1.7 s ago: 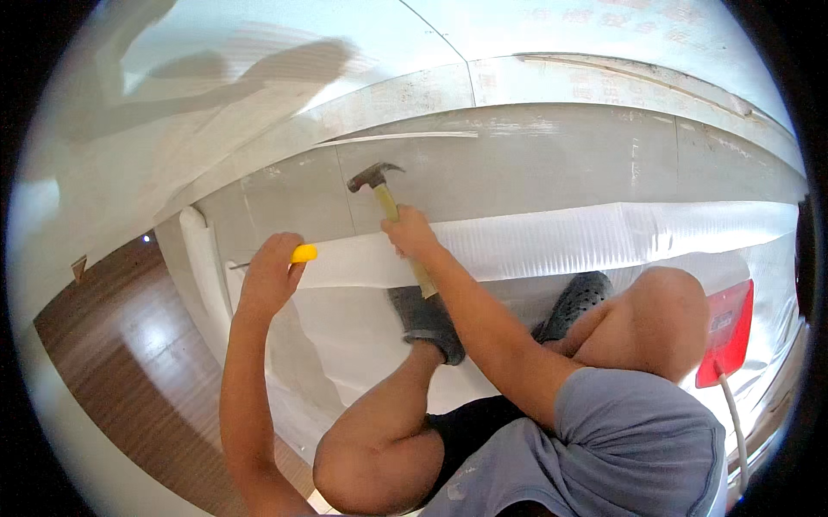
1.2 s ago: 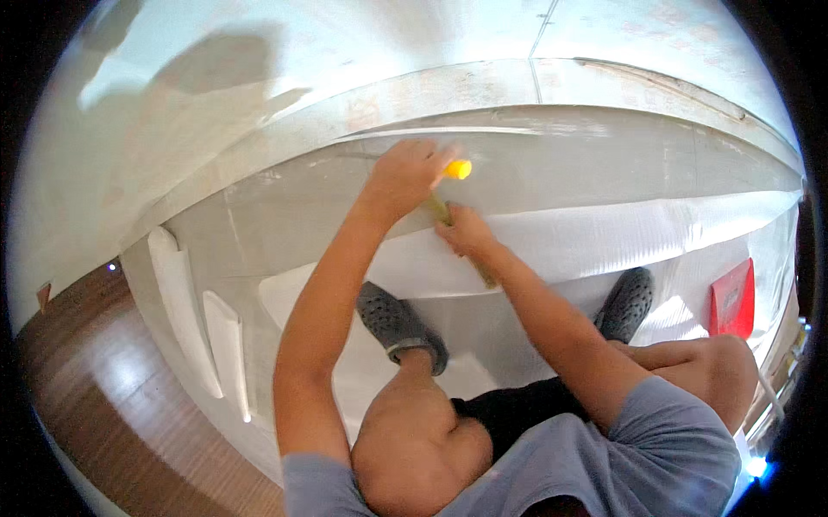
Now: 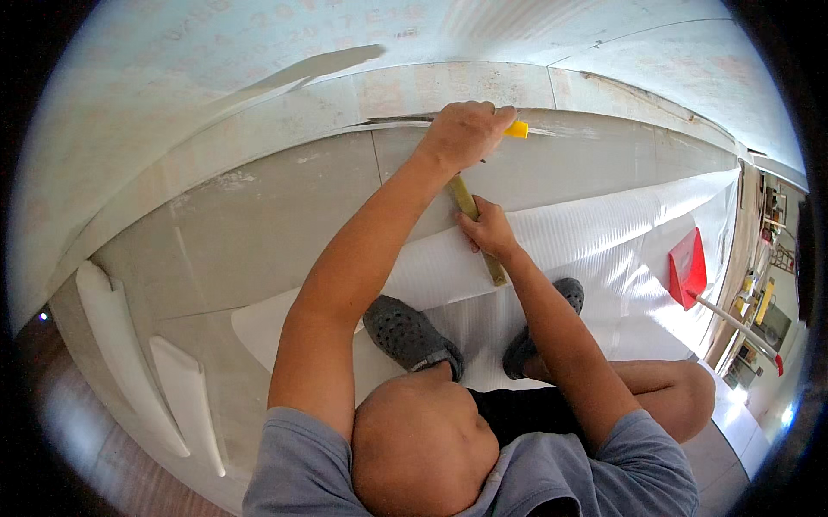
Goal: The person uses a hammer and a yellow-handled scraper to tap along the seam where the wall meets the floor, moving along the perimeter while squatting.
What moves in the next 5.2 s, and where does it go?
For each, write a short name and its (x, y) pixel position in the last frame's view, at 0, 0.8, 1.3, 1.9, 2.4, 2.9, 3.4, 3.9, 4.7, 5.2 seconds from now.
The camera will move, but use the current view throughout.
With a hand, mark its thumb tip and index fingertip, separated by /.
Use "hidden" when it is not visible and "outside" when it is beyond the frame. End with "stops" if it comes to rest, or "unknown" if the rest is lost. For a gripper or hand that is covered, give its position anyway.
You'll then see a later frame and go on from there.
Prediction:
claw hammer with yellow-green handle: (471, 213) (536, 206) (544, 172) (528, 181) (525, 188) (524, 213) (529, 212) (524, 217) (545, 190) (528, 187)
yellow-handled scraper: (463, 124) (440, 115) (435, 117) (429, 118) (426, 123) (413, 176) (440, 127) (434, 120) (428, 119) (421, 118)
thin pale wood strip: (420, 124) (420, 124) (420, 124) (420, 124) (420, 124) (462, 205) (447, 183) stops
left hand: (495, 129)/(500, 114) (466, 116)/(460, 104) (462, 124)/(456, 107) (456, 125)/(455, 107) (451, 129)/(451, 111) (447, 178)/(436, 165) (457, 127)/(455, 121) (453, 112)/(466, 90) (444, 108)/(455, 82) (440, 109)/(450, 86)
right hand: (457, 216)/(463, 218) (529, 199)/(523, 208) (546, 155)/(533, 169) (531, 161)/(523, 179) (526, 173)/(517, 190) (526, 202)/(515, 218) (530, 201)/(518, 216) (527, 203)/(514, 217) (539, 173)/(523, 184) (530, 171)/(516, 186)

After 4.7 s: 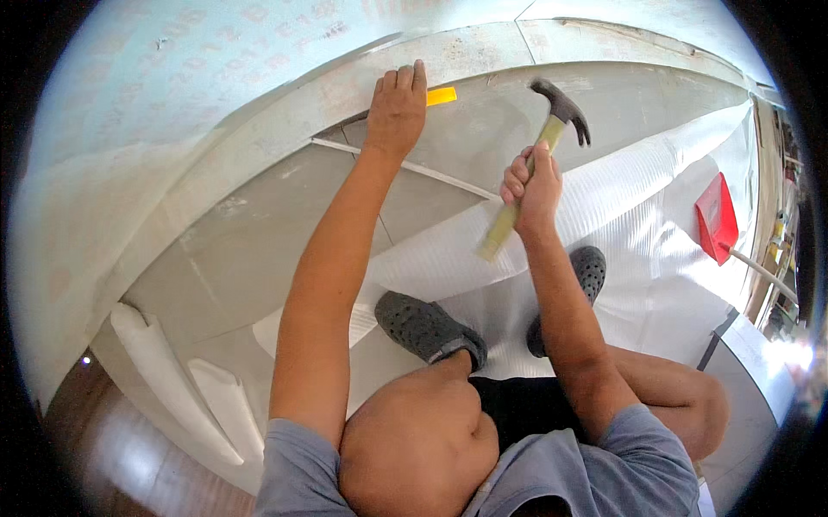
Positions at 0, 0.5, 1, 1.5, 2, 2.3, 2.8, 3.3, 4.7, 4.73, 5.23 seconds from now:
claw hammer with yellow-green handle: (538, 158) (519, 157) (499, 158) (489, 158) (484, 187) (510, 178) (512, 175) (513, 172) (467, 149) (473, 147) (453, 170)
yellow-handled scraper: (400, 106) (392, 106) (383, 110) (371, 113) (350, 146) (371, 135) (371, 144) (357, 114) (333, 128) (334, 127) (329, 136)
left hand: (414, 91)/(418, 61) (410, 93)/(414, 66) (403, 99)/(407, 70) (396, 101)/(394, 70) (367, 142)/(364, 109) (391, 136)/(391, 107) (395, 140)/(394, 127) (385, 106)/(378, 87) (359, 119)/(350, 95) (358, 120)/(350, 97) (352, 129)/(349, 121)
right hand: (528, 139)/(514, 155) (518, 139)/(505, 158) (494, 139)/(488, 163) (487, 142)/(482, 165) (472, 180)/(474, 196) (499, 171)/(502, 188) (503, 169)/(506, 187) (504, 167)/(507, 185) (455, 143)/(458, 167) (454, 144)/(456, 166) (442, 165)/(449, 187)

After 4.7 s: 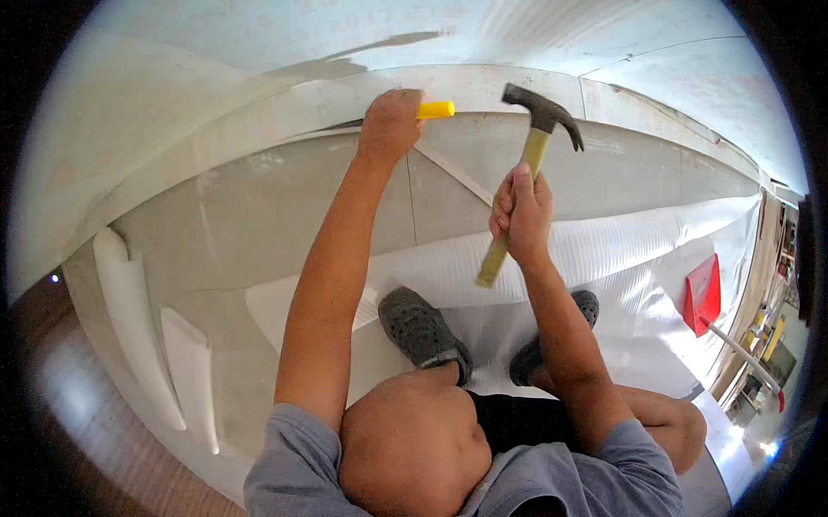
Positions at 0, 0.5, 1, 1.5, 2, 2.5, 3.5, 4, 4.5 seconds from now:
claw hammer with yellow-green handle: (525, 172) (501, 187) (494, 218) (496, 223) (491, 223) (492, 205) (495, 161) (490, 170) (487, 172)
yellow-handled scraper: (395, 116) (389, 122) (386, 137) (375, 130) (359, 126) (360, 107) (358, 118) (354, 123) (355, 124)
left hand: (419, 117)/(419, 94) (412, 124)/(413, 115) (410, 144)/(409, 135) (400, 135)/(402, 123) (383, 129)/(383, 118) (387, 108)/(386, 96) (381, 115)/(379, 110) stops
right hand: (511, 164)/(505, 185) (494, 180)/(492, 202) (489, 214)/(488, 232) (489, 220)/(490, 235) (483, 219)/(485, 234) (488, 201)/(486, 215) (484, 155)/(481, 176) (478, 167)/(478, 186) (465, 164)/(467, 184)

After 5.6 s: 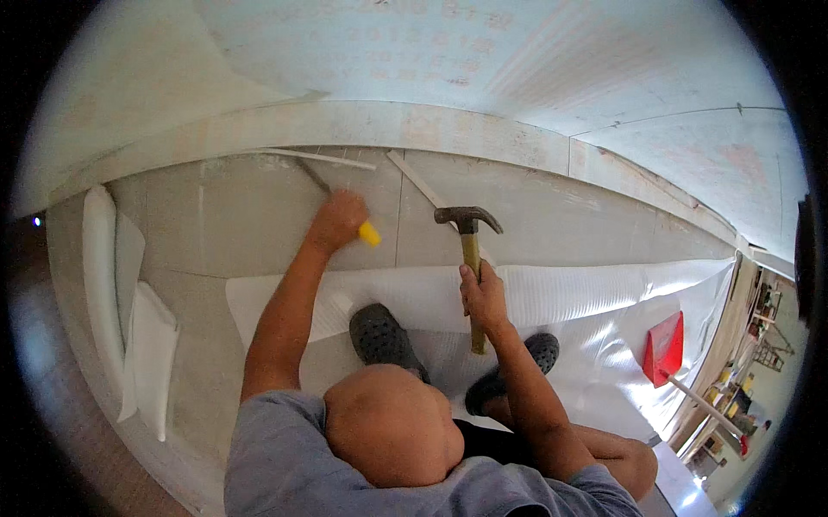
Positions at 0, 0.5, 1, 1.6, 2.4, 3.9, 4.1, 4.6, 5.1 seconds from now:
claw hammer with yellow-green handle: (472, 265) (463, 256) (464, 262) (436, 267) (436, 267) (431, 261) (419, 255) (426, 257) (402, 266)
yellow-handled scraper: (342, 206) (327, 216) (246, 342) (254, 382) hidden (209, 421) (198, 335) (248, 217) (219, 226)
thin pale wood strip: (419, 185) (419, 185) (419, 185) (434, 193) (486, 194) (605, 160) stops
left hand: (357, 215)/(359, 210) (339, 228)/(348, 218) (261, 343)/(265, 330) (270, 380)/(271, 370) (344, 287)/(336, 261) (220, 424)/(217, 403) (212, 342)/(212, 316) (259, 227)/(269, 202) (234, 230)/(239, 215)
right hand: (464, 266)/(468, 278) (456, 267)/(473, 267) (465, 273)/(463, 254) (459, 236)/(459, 223) (436, 185)/(435, 172) (446, 282)/(446, 267) (449, 273)/(445, 258) (454, 277)/(458, 260) (407, 291)/(410, 287)

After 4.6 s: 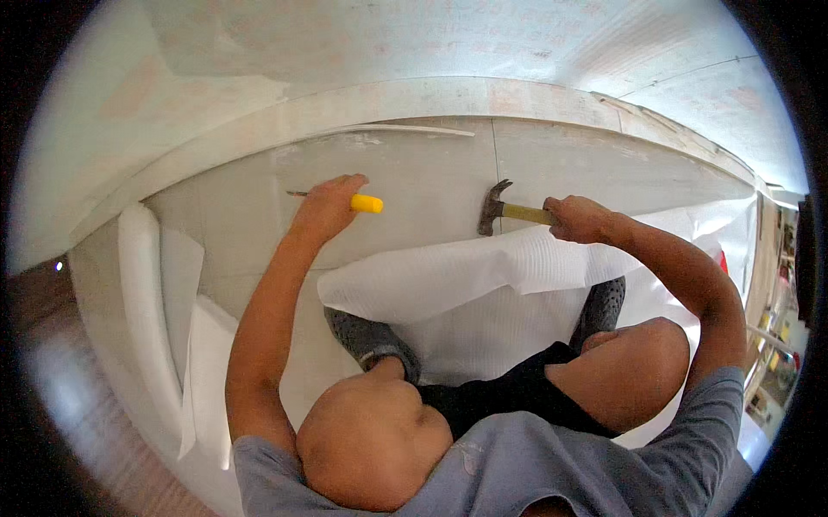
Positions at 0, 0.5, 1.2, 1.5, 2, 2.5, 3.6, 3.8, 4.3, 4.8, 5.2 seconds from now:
claw hammer with yellow-green handle: (530, 215) (530, 215) (463, 207) (474, 227) (480, 213) (480, 213) (489, 211) (490, 212) (490, 213) (500, 217) (502, 218)
yellow-handled scraper: (339, 199) (305, 213) (301, 243) (298, 239) (299, 233) (297, 235) (436, 158) (428, 143) stops
thin pale wood strip: (411, 128) (411, 128) (412, 147) (406, 163) (407, 157) (479, 101) (504, 96) stops
left hand: (353, 209)/(362, 181) (323, 215)/(329, 197) (311, 248)/(316, 227) (311, 247)/(313, 226) (311, 238)/(314, 221) (308, 238)/(311, 222) (462, 170)/(453, 155) (461, 154)/(446, 143) (455, 148)/(446, 137) (451, 151)/(446, 138) (460, 149)/(462, 137)
right hand: (555, 230)/(553, 216) (533, 240)/(529, 239) (451, 210)/(448, 227) (462, 240)/(468, 254) (451, 195)/(462, 188) (533, 118)/(541, 113) (486, 218)/(473, 220) (486, 220)/(475, 224) (486, 221)/(476, 226) (495, 216)/(487, 231) (494, 217)/(492, 233)

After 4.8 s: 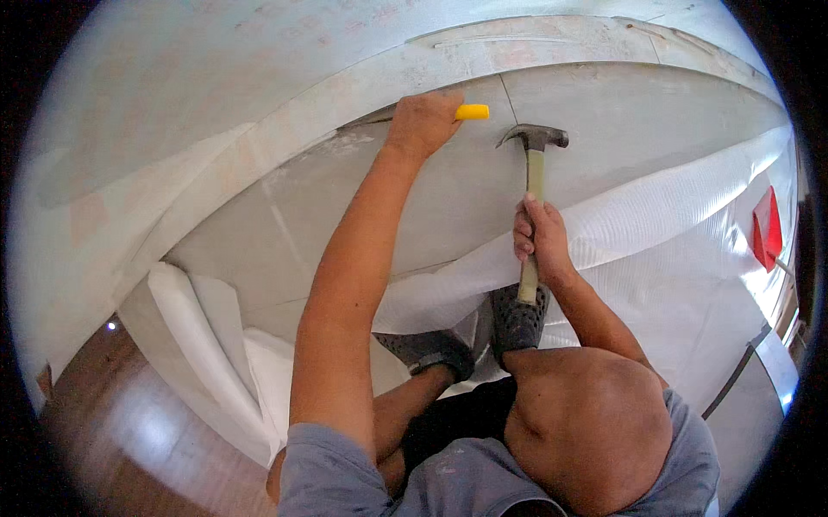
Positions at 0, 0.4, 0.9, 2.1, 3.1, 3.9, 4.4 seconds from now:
claw hammer with yellow-green handle: (534, 198) (537, 197) (538, 197) (577, 161) (534, 153) (516, 162) (500, 164)
yellow-handled scraper: (427, 116) (431, 119) (427, 114) (422, 103) (418, 101) (402, 110) (390, 116)
left hand: (461, 122)/(451, 108) (470, 120)/(468, 106) (452, 109)/(463, 99) (444, 93)/(448, 82) (439, 90)/(444, 77) (429, 99)/(440, 80) (416, 104)/(428, 73)
right hand: (529, 194)/(522, 211) (528, 194)/(529, 211) (529, 197)/(531, 213) (576, 148)/(556, 154) (539, 136)/(526, 158) (517, 143)/(509, 167) (501, 148)/(494, 170)

